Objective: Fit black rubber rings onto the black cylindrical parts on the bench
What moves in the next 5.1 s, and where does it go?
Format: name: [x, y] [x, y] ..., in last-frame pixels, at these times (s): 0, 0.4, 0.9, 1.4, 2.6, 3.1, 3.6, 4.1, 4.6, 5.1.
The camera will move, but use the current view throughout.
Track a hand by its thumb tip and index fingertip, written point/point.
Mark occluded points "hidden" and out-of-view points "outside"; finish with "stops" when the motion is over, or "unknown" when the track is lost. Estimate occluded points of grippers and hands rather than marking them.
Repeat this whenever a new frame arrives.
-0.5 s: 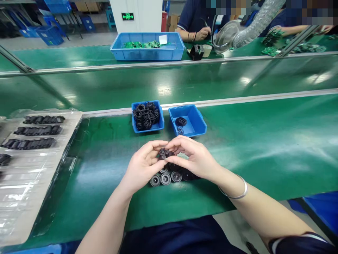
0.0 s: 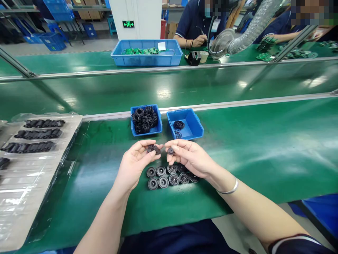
small black round cap: [171, 151] [169, 152] [163, 170] stops
left hand: [157, 152]/[155, 143] [153, 149]/[149, 140] stops
right hand: [173, 148]/[166, 147] [168, 157]/[166, 152] [164, 174]/[155, 170] [162, 174]/[156, 169] stops

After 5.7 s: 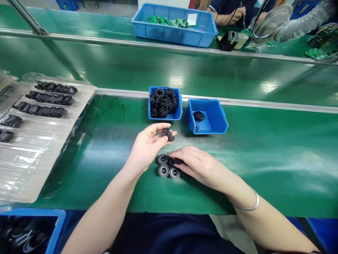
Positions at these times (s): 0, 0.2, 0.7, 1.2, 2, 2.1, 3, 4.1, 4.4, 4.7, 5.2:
handful of small black caps: [168, 135] [168, 135] [170, 135] [181, 142] [168, 130] [169, 131] [169, 133] hidden hidden hidden hidden
small black round cap: [177, 161] [177, 161] [185, 160] [185, 160] [185, 160] hidden hidden hidden hidden hidden hidden
small black round cap: hidden hidden hidden [186, 140] [196, 142] [190, 157] [177, 160] hidden hidden hidden hidden
small black round cap: hidden hidden hidden hidden hidden hidden hidden [171, 154] [165, 157] [164, 157] [161, 159]
left hand: [172, 136]/[171, 127] [172, 136]/[171, 127] [174, 137]/[171, 128] [182, 142]/[184, 134] [177, 136]/[172, 129] [176, 136]/[171, 128] [177, 139]/[175, 129] [170, 129]/[166, 126] stops
right hand: [178, 167]/[169, 158] [179, 166]/[169, 158] [182, 162]/[177, 148] [186, 148]/[188, 136] [196, 150]/[194, 145] [190, 162]/[185, 157] [182, 171]/[178, 157] [172, 159]/[167, 157] [166, 162]/[159, 159] [165, 162]/[159, 159] [167, 162]/[161, 153]

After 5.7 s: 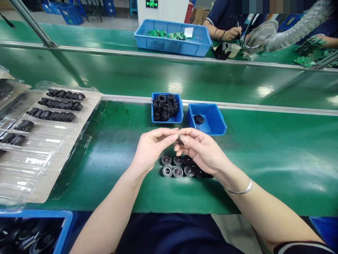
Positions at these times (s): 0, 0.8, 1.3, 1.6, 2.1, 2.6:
cluster of black cylindrical parts: [184, 167] [184, 167] [184, 167] [184, 167] [200, 163] [231, 168]
handful of small black caps: [180, 139] [168, 170] [169, 171] [167, 170] hidden hidden
left hand: [178, 136]/[178, 133] [171, 131]/[170, 130] [172, 131]/[171, 130] [171, 130]/[170, 129] [170, 131]/[163, 128] [169, 128]/[163, 129]
right hand: [182, 139]/[178, 136] [171, 174]/[162, 170] [171, 177]/[164, 170] [175, 175]/[169, 158] [175, 176]/[174, 162] [212, 170]/[209, 156]

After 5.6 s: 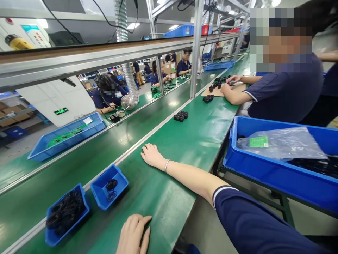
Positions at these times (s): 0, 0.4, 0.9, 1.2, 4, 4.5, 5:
left hand: [149, 230]/[151, 219] [146, 231]/[149, 219] [94, 227]/[96, 214] [94, 230]/[94, 213] unknown
right hand: [141, 154]/[143, 150] [127, 176]/[134, 178] [126, 189]/[133, 184] [118, 196]/[127, 192] [122, 170]/[128, 182] stops

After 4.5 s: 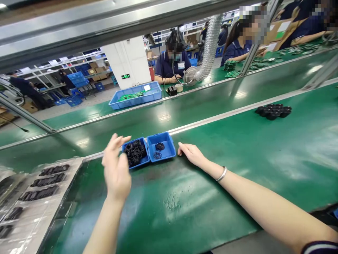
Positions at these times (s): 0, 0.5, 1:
left hand: [128, 152]/[131, 139] [137, 149]/[144, 138] [132, 149]/[140, 138]

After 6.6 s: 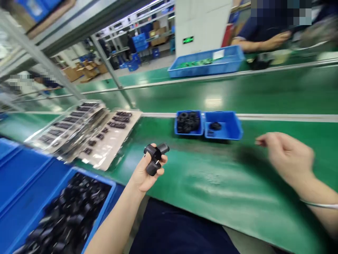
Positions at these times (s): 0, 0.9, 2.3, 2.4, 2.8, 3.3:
handful of black cylinders: [155, 158] [217, 151] [216, 161] [216, 160] [215, 157] [220, 154]
black cylindrical part: [164, 149] [251, 141] [254, 154] stops
left hand: [150, 153]/[153, 147] [221, 143]/[223, 142] [231, 156]/[228, 150] [230, 155]/[226, 149] [223, 149]/[221, 146] [230, 152]/[224, 148]
right hand: [262, 139]/[255, 143] [256, 141]/[247, 140] [232, 160]/[233, 150] [233, 163]/[232, 147] [234, 163]/[233, 143] [227, 169]/[221, 163]

